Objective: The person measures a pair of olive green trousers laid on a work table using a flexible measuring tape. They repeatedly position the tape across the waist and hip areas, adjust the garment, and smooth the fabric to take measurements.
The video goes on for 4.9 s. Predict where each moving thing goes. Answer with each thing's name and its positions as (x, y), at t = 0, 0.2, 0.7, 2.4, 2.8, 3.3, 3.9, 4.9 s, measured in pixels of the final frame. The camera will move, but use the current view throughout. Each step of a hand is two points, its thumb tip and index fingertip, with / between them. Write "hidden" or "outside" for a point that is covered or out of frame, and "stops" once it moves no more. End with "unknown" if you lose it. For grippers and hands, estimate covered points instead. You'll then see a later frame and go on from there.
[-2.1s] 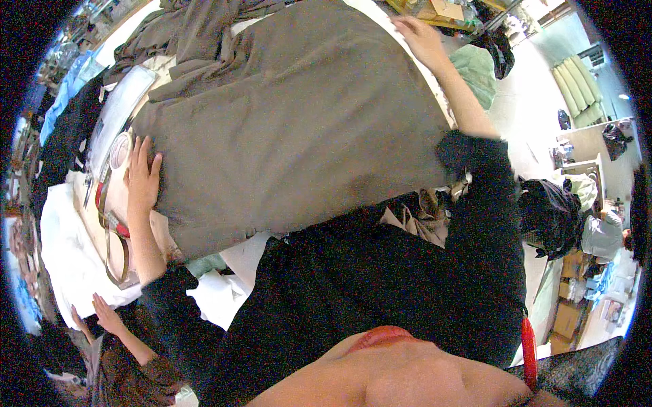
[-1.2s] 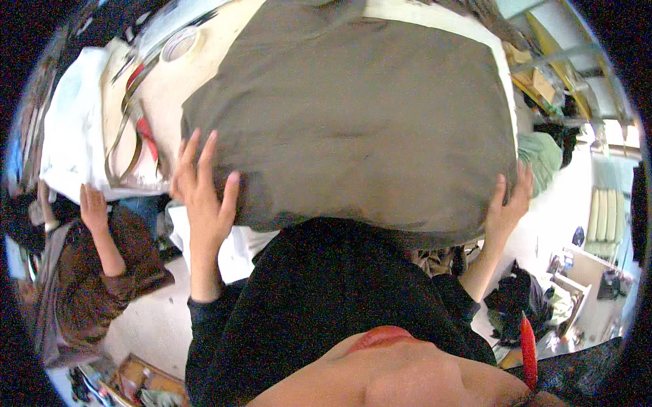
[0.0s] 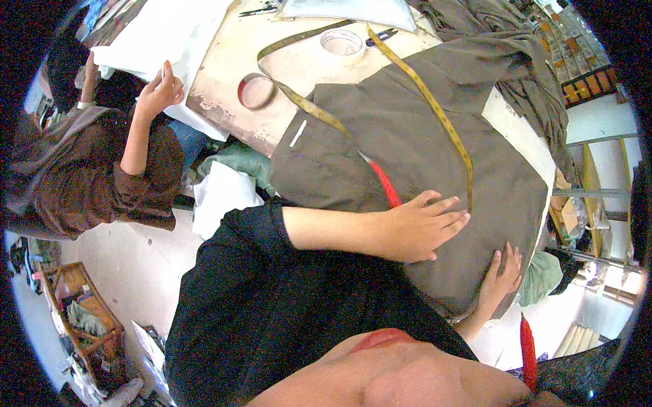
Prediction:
multicolored measuring tape: (351, 137) (363, 145) (381, 174) (495, 201) (513, 173) (500, 148) (330, 71) (338, 71)
left hand: (443, 251)/(467, 221) (405, 234)/(424, 215) (276, 119)/(265, 94) (421, 180)/(415, 181) (394, 146)/(404, 141) (343, 133)/(333, 94) (325, 120)/(317, 96) (313, 98)/(314, 90)
right hand: (497, 254)/(510, 244) (507, 253)/(514, 242) (463, 156)/(465, 148) (509, 215)/(513, 206) (422, 142)/(417, 141) (371, 65)/(376, 64) (333, 96)/(342, 105) (350, 103)/(353, 91)

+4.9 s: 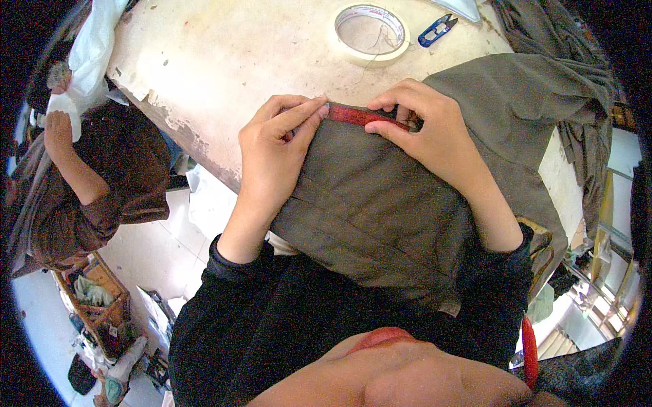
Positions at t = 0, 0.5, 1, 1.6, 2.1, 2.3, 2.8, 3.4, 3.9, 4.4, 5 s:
multicolored measuring tape: (362, 117) (362, 116) (363, 117) (364, 117) (366, 115) (368, 116) (493, 210) (487, 212) (416, 156) (506, 267) (492, 254)
left hand: (319, 114)/(321, 100) (320, 114)/(321, 101) (317, 112)/(314, 104) (319, 112)/(317, 104) (320, 111)/(322, 96) (325, 114)/(342, 98) (334, 116)/(345, 105) (343, 117)/(348, 105) (348, 95)/(354, 82) (319, 70)/(322, 57) (299, 57)/(297, 47)
right hand: (373, 129)/(380, 108) (380, 117)/(380, 108) (383, 118)/(383, 111) (383, 114)/(380, 106) (383, 110)/(381, 104) (384, 111)/(383, 105) (407, 145)/(401, 130) (384, 149)/(375, 119) (419, 177)/(427, 154) (529, 316)/(527, 311) (519, 299)/(517, 295)

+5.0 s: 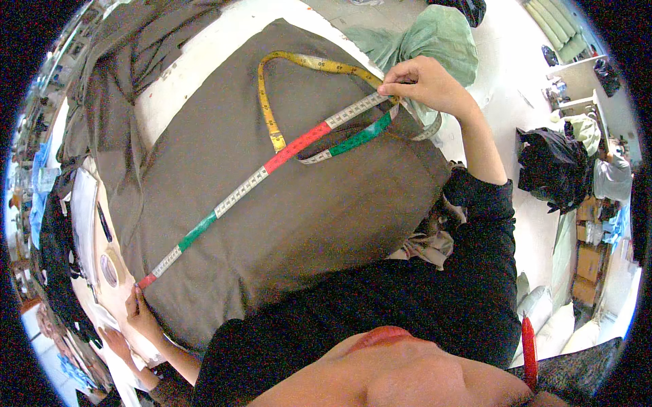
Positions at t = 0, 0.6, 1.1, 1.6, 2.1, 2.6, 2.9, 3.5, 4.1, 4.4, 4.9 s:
multicolored measuring tape: (301, 143) (302, 141) (303, 137) (301, 138) (300, 139) (301, 139) (301, 139) (285, 147) (225, 217) (214, 231) (212, 402)
left hand: (138, 290)/(136, 286) (139, 291)/(137, 287) (139, 293)/(136, 289) (138, 292)/(137, 289) (138, 292)/(136, 289) (138, 292)/(136, 289) (138, 292)/(136, 289) (139, 292)/(137, 287) (137, 287)/(134, 283) (131, 281)/(110, 269) (171, 109)/(174, 95)
right hand: (382, 91)/(385, 91) (398, 82)/(388, 74) (396, 78)/(392, 71) (390, 83)/(390, 81) (390, 84)/(389, 80) (390, 84)/(390, 82) (391, 84)/(390, 81) (394, 82)/(394, 81) (386, 72)/(388, 71) (353, 88)/(349, 86) (98, 249)/(82, 216)

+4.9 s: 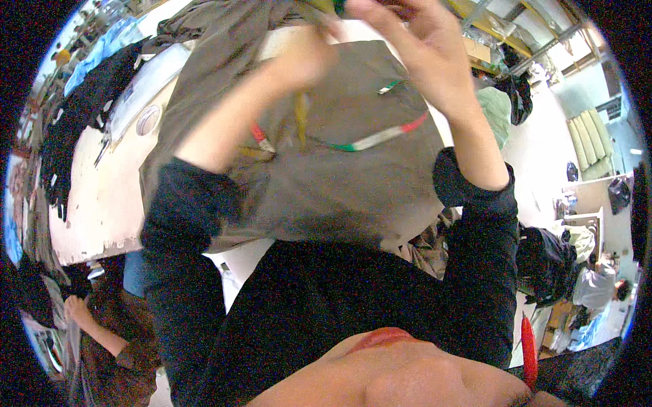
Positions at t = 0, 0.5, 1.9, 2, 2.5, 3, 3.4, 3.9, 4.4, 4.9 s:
olive green trousers: (306, 158) (308, 142) (309, 154) (310, 153) (309, 145) (310, 146) (317, 147) (320, 150) (328, 152) (290, 153)
multicolored measuring tape: (316, 127) (250, 60) (224, 44) stops
left hand: (329, 36)/(329, 34) (180, 38)/(161, 28) (351, 51)/(353, 45) (354, 50)/(357, 44) (341, 19)/(336, 15) (350, 29)/(350, 23) (357, 33)/(354, 27) (353, 30)/(346, 24) (353, 26)/(346, 21) (190, 70)/(188, 67)
right hand: (363, 15)/(351, 6) (425, 109)/(424, 104) (405, 152)/(414, 149) (409, 152)/(417, 151) (410, 154)/(418, 153) (416, 155)/(423, 159) (422, 158)/(430, 161) (427, 156)/(432, 158) (431, 156)/(436, 157) (436, 152)/(437, 154)

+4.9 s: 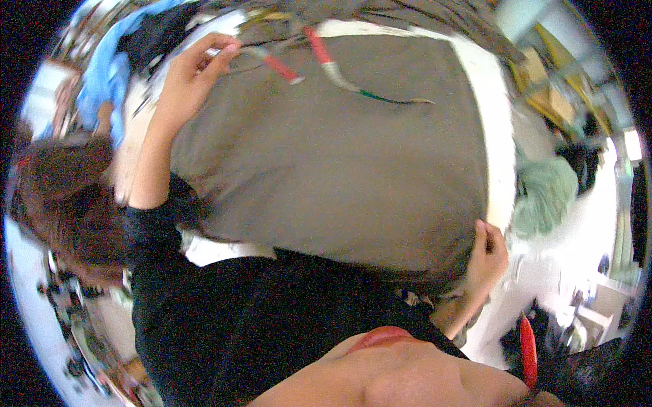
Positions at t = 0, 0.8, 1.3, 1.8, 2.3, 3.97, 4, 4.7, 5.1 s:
olive green trousers: (336, 158) (311, 158) (313, 162) (287, 164) (250, 155) (242, 161) stops
multicolored measuring tape: (306, 36) (306, 36) (306, 36) (306, 36) (306, 36) (263, 31) (261, 32) (246, 34) (241, 33)
left hand: (234, 55)/(236, 49) (180, 126)/(180, 120) (177, 122)/(177, 117) (183, 122)/(184, 122) (182, 128)/(181, 130) (193, 134)/(183, 126) (193, 133)/(183, 126) (171, 133)/(175, 130) (176, 135)/(177, 133)
right hand: (479, 225)/(480, 226) (503, 172)/(502, 180) (502, 160)/(508, 167) (373, 58)/(389, 55) (217, 76)/(212, 69) (207, 98)/(209, 100) (206, 99)/(207, 100) (188, 122)/(187, 119) (187, 128)/(185, 122)

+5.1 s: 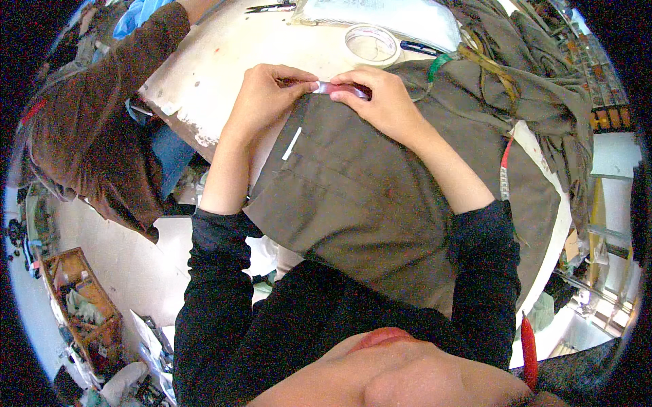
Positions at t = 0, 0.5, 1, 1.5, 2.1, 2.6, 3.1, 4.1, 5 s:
left hand: (313, 85)/(310, 80) (310, 87)/(305, 84) (310, 88)/(306, 84) (306, 86)/(305, 82) (304, 80)/(304, 79) (309, 85)/(304, 83) (311, 87)/(305, 84) (311, 89)/(309, 81) (315, 92)/(334, 77)
right hand: (340, 92)/(337, 81) (362, 99)/(360, 86) (360, 101)/(357, 90) stops

